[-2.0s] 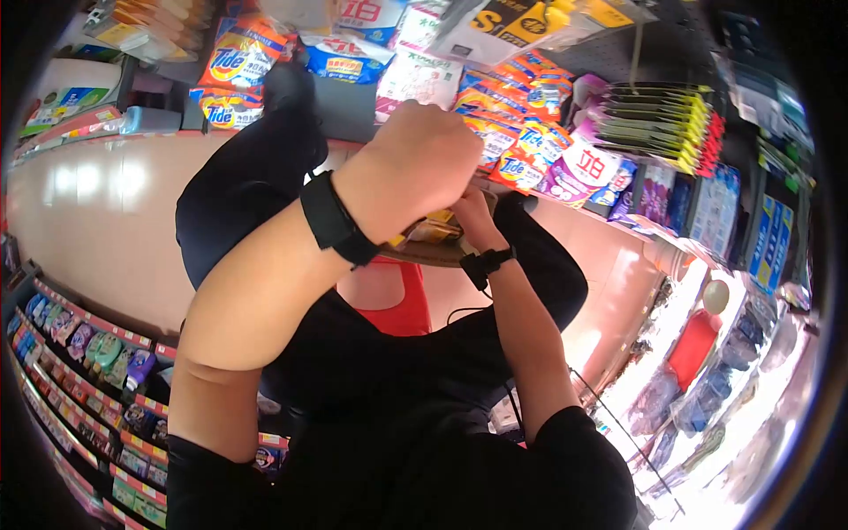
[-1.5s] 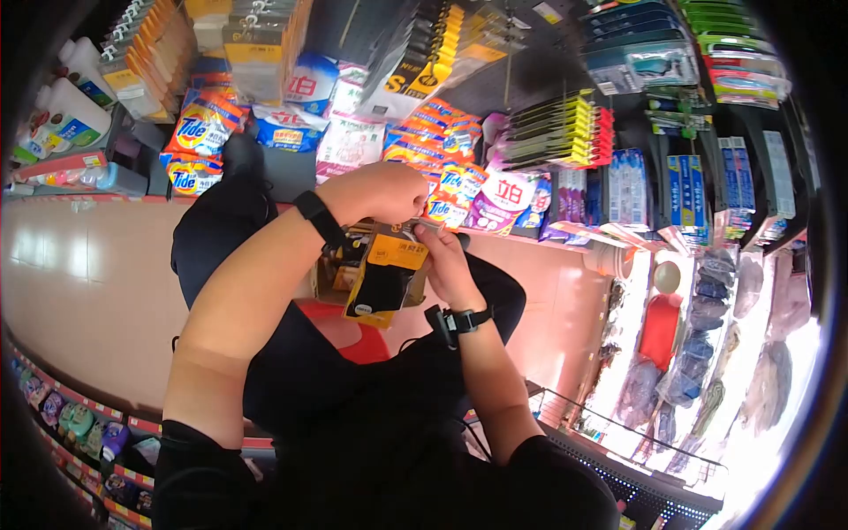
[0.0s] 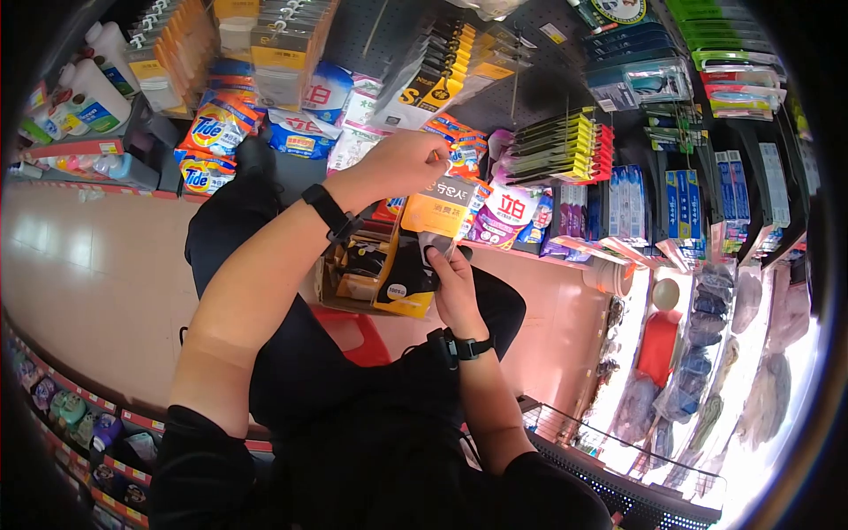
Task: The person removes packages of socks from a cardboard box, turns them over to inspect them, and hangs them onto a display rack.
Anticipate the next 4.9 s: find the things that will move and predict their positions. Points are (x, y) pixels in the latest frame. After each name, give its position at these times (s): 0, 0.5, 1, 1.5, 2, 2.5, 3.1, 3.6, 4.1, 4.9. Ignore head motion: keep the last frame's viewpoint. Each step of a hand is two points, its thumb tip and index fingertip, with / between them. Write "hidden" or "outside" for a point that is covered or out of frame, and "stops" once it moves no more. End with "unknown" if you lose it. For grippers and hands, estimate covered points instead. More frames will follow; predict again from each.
black socks in yellow package: (424, 248) (421, 243) (415, 225) (384, 193) (316, 146) (295, 137) (248, 110) (229, 96) (229, 51) (214, 62)
left hand: (444, 166)/(437, 160) (444, 164)/(437, 159) (437, 148)/(432, 146) (398, 112)/(396, 107) (287, 61)/(273, 44) (265, 61)/(242, 44) (205, 57)/(181, 51) (193, 61)/(160, 61) (198, 60)/(171, 56) (325, 145)/(322, 127)
right hand: (433, 252)/(424, 241) (427, 249)/(422, 238) (416, 251)/(413, 234) (376, 221)/(388, 225) (300, 170)/(299, 155) (282, 155)/(281, 144) (233, 144)/(230, 135) (214, 131)/(210, 121) (212, 74)/(208, 80) (375, 284)/(379, 284)

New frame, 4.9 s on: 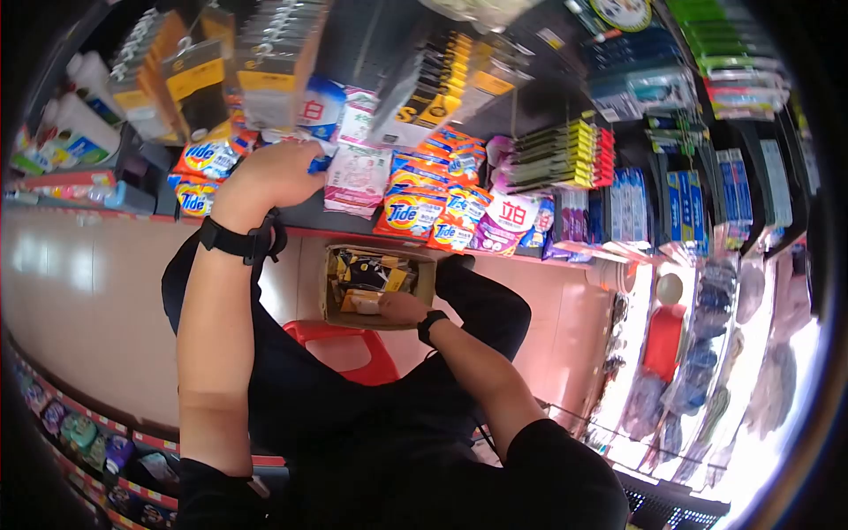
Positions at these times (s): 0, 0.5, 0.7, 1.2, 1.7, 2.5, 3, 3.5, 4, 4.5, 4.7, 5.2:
black socks in yellow-topped clear package: hidden hidden (377, 275) (377, 275) (375, 277) (370, 285) (372, 274) (393, 258) (423, 245) (412, 247) stops
left hand: (320, 173)/(317, 153) (391, 180)/(388, 158) (395, 185)/(389, 162) (386, 195)/(386, 173) (385, 200)/(387, 180) (385, 202)/(384, 181) (382, 233)/(383, 209) (408, 251)/(406, 229) (445, 183)/(448, 174) (435, 164)/(432, 162) (434, 161)/(433, 163) unknown
right hand: (379, 303)/(383, 302) (373, 315)/(375, 317) (378, 314)/(378, 318) (374, 298)/(375, 303) (397, 280)/(397, 280) (392, 289)/(387, 287) (401, 266)/(399, 250) (442, 244)/(462, 207) (430, 267)/(428, 251) (420, 274)/(417, 258) (416, 272)/(413, 259) (412, 277)/(408, 263)

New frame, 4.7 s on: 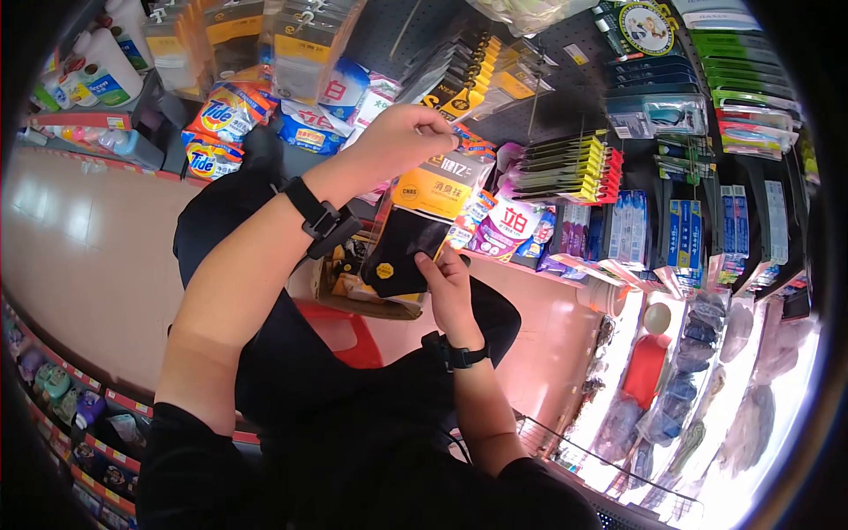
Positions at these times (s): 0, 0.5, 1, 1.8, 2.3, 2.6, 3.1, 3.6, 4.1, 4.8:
black socks in yellow-topped clear package: (421, 223) (420, 222) (425, 220) (505, 204) (504, 190) (508, 164) (507, 113) (501, 107) stops
white socks in yellow package: hidden hidden hidden hidden hidden (377, 279) (377, 279) (377, 279) (377, 279) (386, 264)
right hand: (419, 254)/(417, 241) (415, 258)/(412, 245) (420, 254)/(415, 241) (490, 238)/(488, 224) (484, 224)/(480, 213) (485, 198)/(480, 189) (493, 142)/(486, 143) (454, 198)/(444, 196) (360, 292)/(360, 295) (375, 288)/(374, 292)

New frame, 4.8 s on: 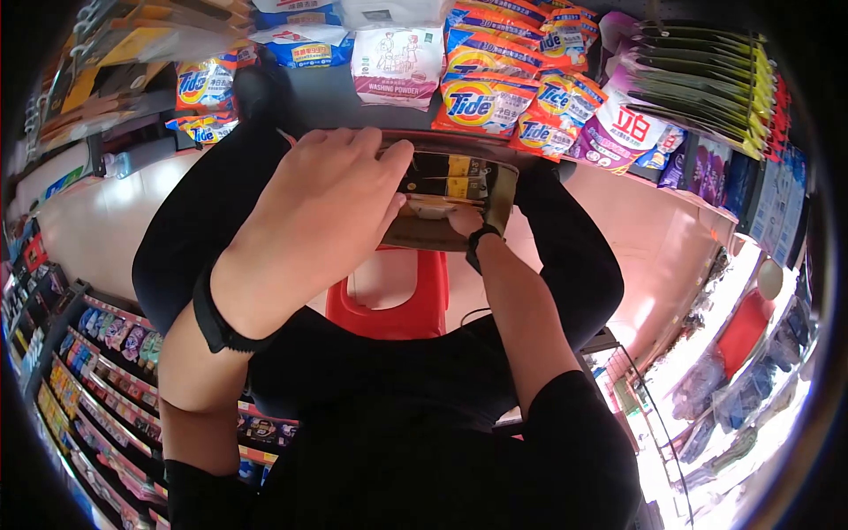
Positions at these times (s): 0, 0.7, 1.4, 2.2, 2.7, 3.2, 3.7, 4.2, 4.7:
white socks in yellow package: (435, 208) (442, 202) (425, 204) (270, 387) (296, 412) (284, 434) (281, 424) (276, 391) (261, 365)
left hand: (382, 197)/(395, 152) (405, 180)/(417, 139) (388, 185)/(398, 147) (370, 287)/(369, 243) (392, 303)/(410, 250) (336, 240)/(363, 196) (320, 229)/(344, 198) (283, 195)/(324, 179) (239, 167)/(277, 147)
right hand: (445, 211)/(447, 213) (467, 213)/(471, 205) (460, 188)/(451, 178) (409, 270)/(410, 231) (451, 299)/(457, 260) (411, 316)/(407, 284) (398, 318)/(400, 278) (395, 308)/(394, 271) (372, 295)/(370, 255)

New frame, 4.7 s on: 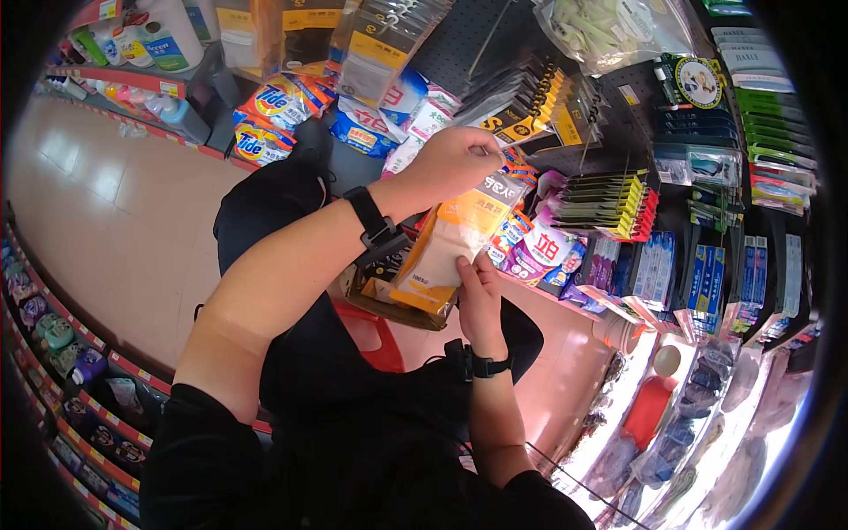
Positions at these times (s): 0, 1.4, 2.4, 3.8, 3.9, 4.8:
white socks in yellow package: (457, 241) (384, 131) (363, 70) stops
white socks in yellow package: hidden hidden (383, 284) (396, 290) (395, 290) (403, 290)
left hand: (500, 163)/(496, 167) (368, 56)/(359, 37) (407, 73)/(410, 64) (455, 208)/(460, 194) (463, 212)/(467, 198) (468, 221)/(471, 208)
right hand: (461, 259)/(458, 242) (380, 136)/(374, 132) (385, 178)/(380, 178) (399, 295)/(397, 298) (405, 298)/(405, 300) (419, 302)/(419, 297)

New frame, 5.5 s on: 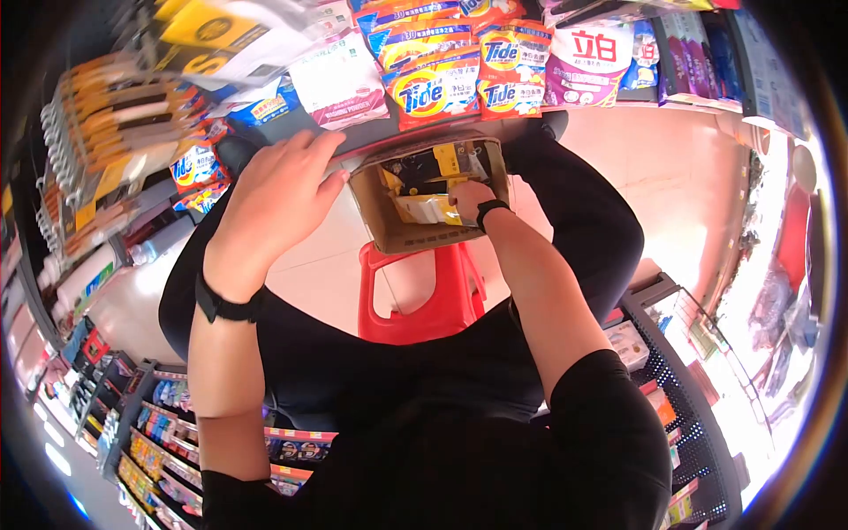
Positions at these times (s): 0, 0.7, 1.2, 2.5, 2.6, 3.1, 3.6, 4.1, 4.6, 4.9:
white socks in yellow package: (429, 208) (336, 372) (402, 510) (386, 490) (386, 489) (383, 483) (381, 483) (374, 486) (359, 481) (339, 486)
left hand: (334, 172)/(333, 139) (313, 244)/(312, 209) (379, 397)/(386, 372) (324, 436)/(348, 412) (324, 436)/(350, 413) (320, 429)/(348, 407) (321, 425)/(344, 401) (316, 421)/(340, 399) (309, 417)/(331, 397) (303, 419)/(327, 399)
right hand: (460, 204)/(456, 202) (398, 295)/(396, 265) (432, 398)/(423, 365) (401, 420)/(391, 403) (401, 421)/(388, 402) (400, 413)/(384, 397) (399, 412)/(387, 401) (394, 416)/(385, 404) (387, 408)/(375, 395) (378, 410)/(372, 399)

